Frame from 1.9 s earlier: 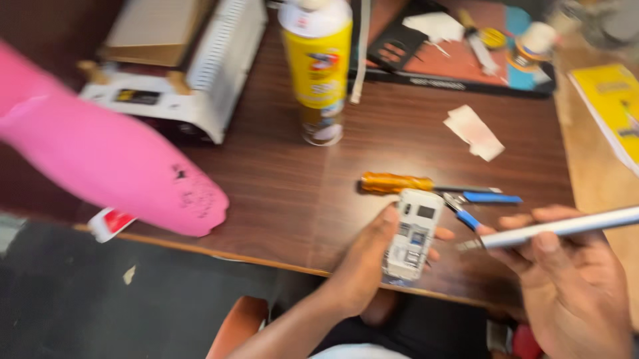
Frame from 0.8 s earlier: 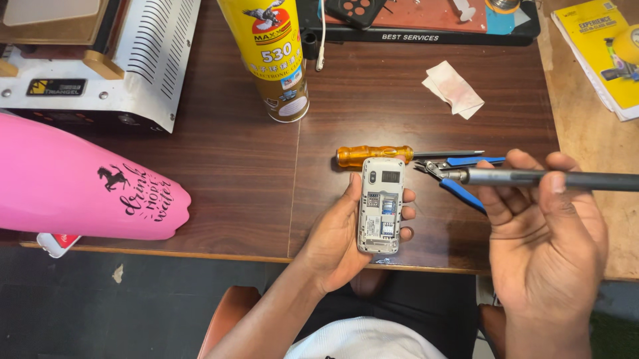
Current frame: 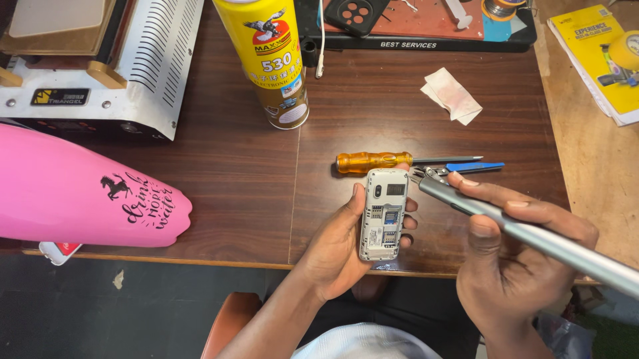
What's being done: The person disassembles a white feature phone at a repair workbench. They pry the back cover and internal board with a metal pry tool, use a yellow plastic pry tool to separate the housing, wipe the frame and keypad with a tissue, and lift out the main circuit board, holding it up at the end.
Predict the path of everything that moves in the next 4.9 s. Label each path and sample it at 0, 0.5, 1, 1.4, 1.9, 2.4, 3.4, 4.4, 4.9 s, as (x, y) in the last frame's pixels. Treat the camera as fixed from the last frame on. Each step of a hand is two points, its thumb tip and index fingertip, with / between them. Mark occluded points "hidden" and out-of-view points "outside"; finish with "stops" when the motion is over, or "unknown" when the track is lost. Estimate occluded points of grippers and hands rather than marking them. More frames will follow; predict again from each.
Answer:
white feature phone: (384, 214) (387, 215) (379, 209) (375, 206) (377, 206) (376, 205) (378, 206) (376, 205) (371, 187)
silver pen-shaped electric screwdriver: (534, 237) (531, 261) (522, 226) (515, 217) (521, 221) (535, 215) (531, 218) (537, 216) (550, 226)
left hand: (352, 183)/(401, 175) (357, 186)/(403, 190) (349, 182)/(394, 171) (343, 180)/(388, 176) (343, 178)/(391, 169) (344, 176)/(389, 170) (344, 177)/(392, 167) (344, 172)/(393, 167) (393, 202)/(385, 162)
right hand: (477, 216)/(519, 212) (448, 212)/(493, 211) (444, 193)/(483, 188) (438, 190)/(471, 185) (440, 189)/(479, 183) (468, 192)/(513, 187) (451, 191)/(492, 185) (463, 190)/(505, 190) (484, 197)/(521, 204)

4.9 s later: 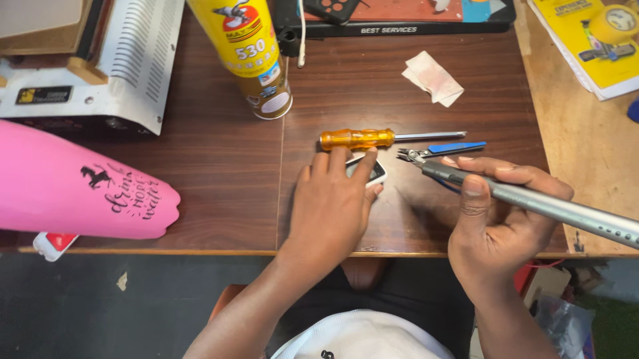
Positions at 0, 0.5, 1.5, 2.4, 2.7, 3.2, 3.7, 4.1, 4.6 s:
white feature phone: (359, 175) (346, 179) (344, 194) (345, 199) (346, 199) (345, 198) (348, 196) (348, 194) (332, 184)
silver pen-shaped electric screwdriver: (531, 201) (533, 206) (480, 246) (453, 245) (460, 240) (462, 231) (471, 230) (473, 228) (481, 201)
left hand: (381, 188)/(372, 149) (366, 193)/(364, 156) (320, 174)/(341, 132) (325, 176)/(350, 138) (327, 178)/(350, 140) (327, 177)/(349, 138) (332, 178)/(347, 137) (330, 176)/(348, 134) (319, 156)/(351, 156)
right hand: (467, 177)/(503, 182) (460, 181)/(496, 183) (405, 214)/(450, 198) (389, 213)/(424, 201) (396, 208)/(430, 197) (402, 202)/(432, 192) (411, 204)/(442, 193) (416, 202)/(446, 191) (425, 179)/(454, 176)

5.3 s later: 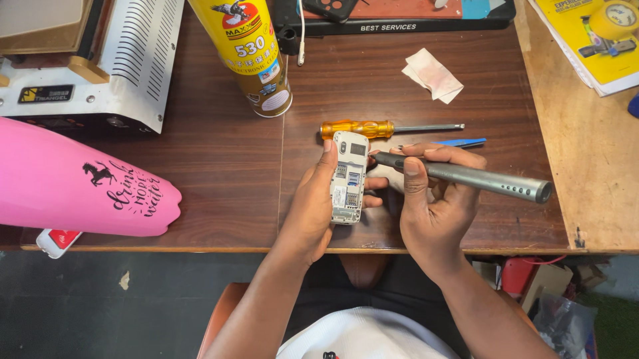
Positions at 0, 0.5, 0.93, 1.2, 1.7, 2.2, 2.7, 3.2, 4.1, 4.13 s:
white feature phone: (348, 177) (342, 172) (334, 169) (332, 169) (322, 167) (320, 163) (323, 162) (332, 146) (351, 147) (352, 143)
silver pen-shaped electric screwdriver: (459, 175) (488, 190) (468, 238) (458, 240) (438, 229) (439, 207) (446, 200) (466, 189) (463, 160) (465, 157)
left hand: (325, 142)/(366, 146) (317, 138)/(354, 133) (305, 139)/(348, 130) (301, 141)/(344, 132) (290, 146)/(332, 127) (288, 142)/(328, 122) (288, 141)/(328, 122) (297, 123)/(336, 101) (320, 118)/(363, 103) (321, 114)/(365, 100)
right hand: (410, 163)/(431, 154) (432, 174)/(454, 173) (412, 226)/(435, 214) (403, 228)/(424, 216) (386, 216)/(406, 205) (389, 200)/(407, 191) (396, 195)/(412, 187) (412, 182)/(430, 174) (411, 152)/(429, 144) (413, 149)/(432, 141)

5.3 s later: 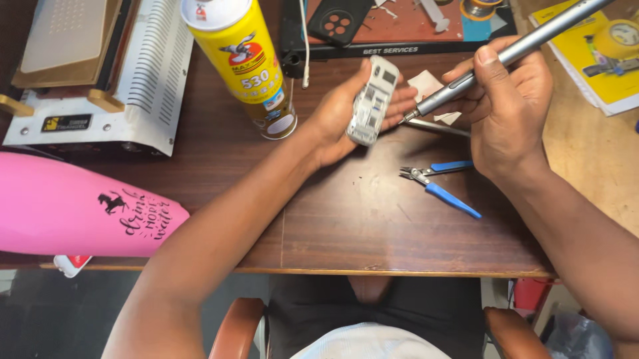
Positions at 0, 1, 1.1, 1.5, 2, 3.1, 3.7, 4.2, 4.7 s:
white feature phone: (372, 101) (353, 116) (356, 110) (340, 76) (346, 81) (353, 100) (353, 102) (353, 98) (345, 98)
silver pen-shaped electric screwdriver: (509, 55) (448, 182) (450, 190) (397, 212) (397, 188) (459, 73) (439, 120) (436, 124) (424, 128)
orange-handled screwdriver: (401, 119) (413, 60) stops
blue-handled flush cutters: (442, 182) (442, 182) (445, 175) (492, 139) stops
left hand: (365, 57)/(405, 75) (342, 79)/(382, 96) (344, 73)/(384, 88) (315, 39)/(365, 37) (322, 44)/(370, 42) (324, 69)/(366, 64) (323, 74)/(364, 67) (322, 72)/(363, 66) (305, 70)/(356, 65)
right hand: (487, 51)/(483, 61) (425, 196)/(430, 169) (436, 202)/(432, 171) (400, 218)/(383, 190) (393, 186)/(366, 159) (422, 109)/(417, 98) (395, 135)/(407, 117) (396, 134)/(407, 118) (381, 135)/(393, 119)

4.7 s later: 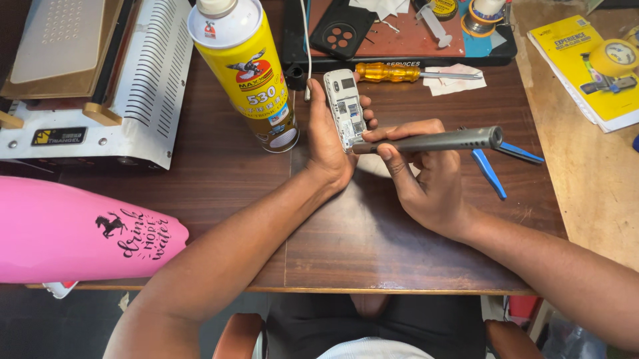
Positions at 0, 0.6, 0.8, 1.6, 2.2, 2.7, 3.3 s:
white feature phone: (345, 110) (342, 108) (340, 108) (340, 110) (338, 112) (362, 127) (350, 129)
silver pen-shaped electric screwdriver: (426, 143) (424, 140) (425, 141) (426, 144) (454, 128) (472, 104) (464, 87)
left hand: (306, 82)/(356, 77) (302, 83)/(352, 80) (302, 83)/(352, 80) (301, 82)/(352, 82) (306, 85)/(349, 82) (332, 96)/(379, 92) (322, 101)/(363, 101)
right hand: (383, 148)/(396, 133) (380, 147)/(392, 132) (381, 148)/(393, 132) (387, 150)/(397, 136) (412, 133)/(423, 121) (427, 108)/(437, 99) (454, 100)/(463, 83)

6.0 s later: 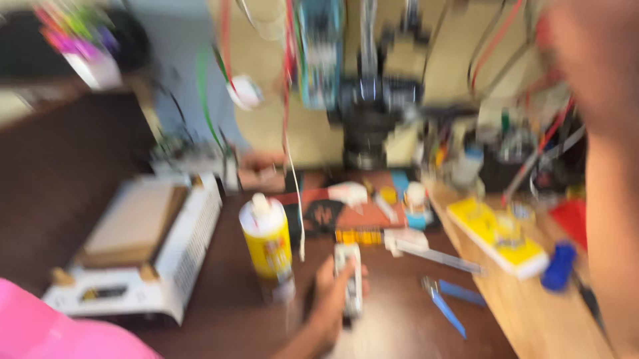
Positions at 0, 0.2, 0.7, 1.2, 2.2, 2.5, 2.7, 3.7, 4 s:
white feature phone: (349, 279) (346, 278) (326, 274) (324, 273) (329, 273) (332, 274) (333, 275) (344, 284) (353, 281)
yellow-handled pry tool: hidden (511, 175) (380, 306) (380, 307) (381, 315) (383, 309) (382, 314) (393, 293) (401, 290)
left hand: (357, 251)/(360, 251) (358, 253)/(354, 255) (334, 258)/(330, 264) (333, 257)/(327, 262) (348, 264)/(332, 259) (354, 269)/(337, 260) (354, 271)/(337, 259) (340, 263)/(348, 265) (369, 301)/(357, 266)
right hand: outside (507, 182)/(511, 175) (362, 310)/(358, 299) (360, 310)/(355, 301) (360, 314)/(358, 304) (362, 307)/(360, 300) (362, 314)/(361, 303) (368, 290)/(368, 282) (376, 286)/(376, 278)

